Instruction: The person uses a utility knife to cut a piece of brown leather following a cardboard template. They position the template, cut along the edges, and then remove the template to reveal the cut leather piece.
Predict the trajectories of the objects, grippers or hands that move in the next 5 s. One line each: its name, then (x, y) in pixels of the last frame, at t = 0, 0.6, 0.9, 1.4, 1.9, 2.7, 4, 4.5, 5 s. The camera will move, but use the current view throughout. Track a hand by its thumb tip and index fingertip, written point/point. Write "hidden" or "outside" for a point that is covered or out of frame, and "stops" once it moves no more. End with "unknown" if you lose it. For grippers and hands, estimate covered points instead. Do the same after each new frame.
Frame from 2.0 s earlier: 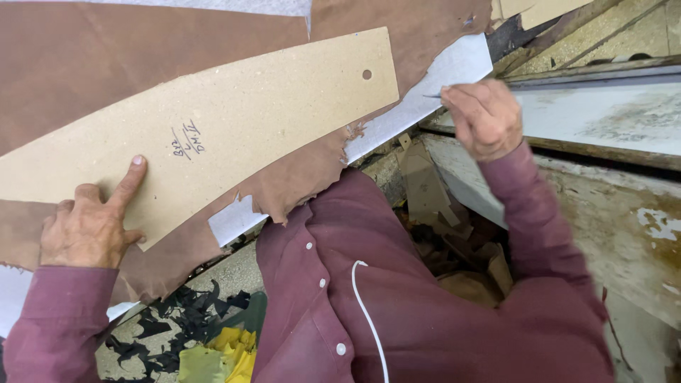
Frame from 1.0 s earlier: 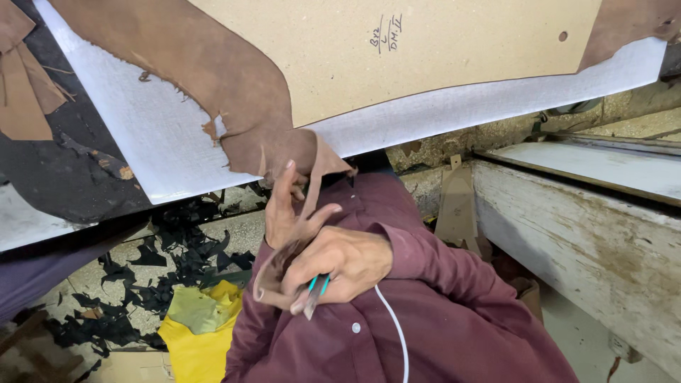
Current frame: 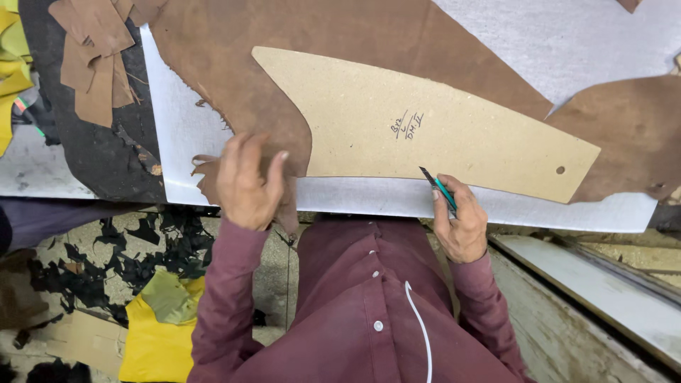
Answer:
teal utility knife: (441, 190) (437, 150) (445, 152) (450, 155) (448, 153) (300, 53) (520, 134) (631, 183) (601, 180)
large brown leather hide: (319, 27) (319, 27) (333, 16) (358, 53) (307, 26) stops
left hand: (277, 153)/(256, 131) (246, 48)/(212, 22) outside (334, 36)/outside outside (369, 147)/(331, 92) (396, 184)/(400, 126) (387, 179)/(393, 122) (389, 170)/(394, 114)
right hand: (438, 192)/(444, 176) (425, 158)/(435, 140) (429, 157)/(443, 143) (432, 157)/(446, 146) (431, 156)/(446, 144) (299, 67)/(277, 44) (494, 136)/(492, 113) (604, 175)/(602, 159) (592, 177)/(594, 163)

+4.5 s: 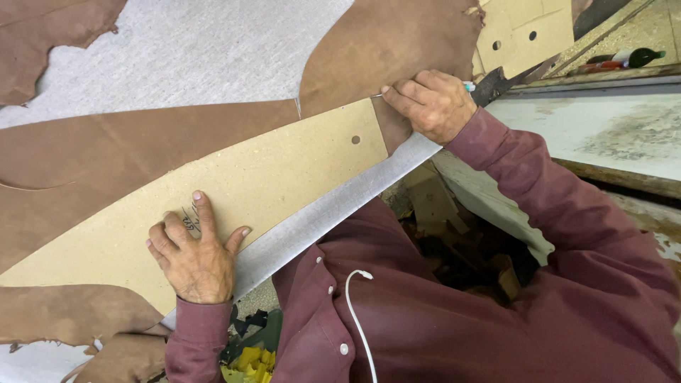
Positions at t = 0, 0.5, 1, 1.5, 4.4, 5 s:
teal utility knife: (426, 91) (409, 98) (394, 154) (418, 190) (180, 283) (191, 312)
left hand: (248, 233)/(200, 196) (245, 224)/(195, 188) (248, 224)/(197, 186) (253, 218)/(202, 182) unknown
right hand: (403, 98)/(387, 88) (400, 101)/(391, 88) (395, 157)/(390, 141) (415, 175)/(422, 157) (195, 285)/(161, 272) (201, 318)/(182, 302)

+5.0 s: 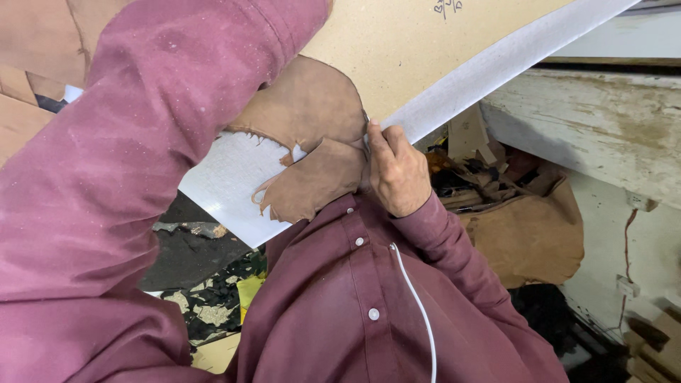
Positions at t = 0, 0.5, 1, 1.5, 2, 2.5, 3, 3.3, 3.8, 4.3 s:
teal utility knife: (373, 136) (409, 153) (441, 120) (445, 74) outside outside outside outside outside outside
long curved cardboard template: (447, 16) (447, 16) (447, 16) (447, 16) (447, 16) (447, 16) outside outside outside outside
right hand: (377, 146)/(372, 119) (410, 160)/(413, 139) (423, 114)/(432, 90) (427, 73)/(427, 47) outside (467, 3)/outside outside outside outside outside

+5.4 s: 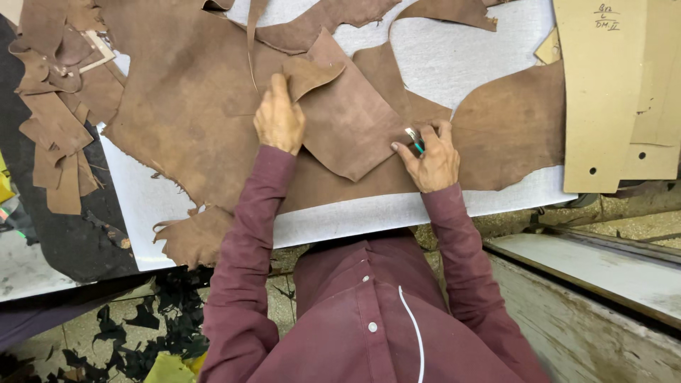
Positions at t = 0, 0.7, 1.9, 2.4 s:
teal utility knife: (415, 141) (431, 154) (509, 211) (487, 216)
angular brown leather offcut: (346, 112) (328, 157) (410, 230) (383, 243)
left hand: (296, 101)/(282, 74) (248, 187)/(212, 176) (313, 246)/(313, 235) (263, 251)/(289, 229)
right hand: (398, 145)/(417, 129) (413, 147)/(418, 138) (483, 224)/(487, 211) (458, 227)/(465, 216)

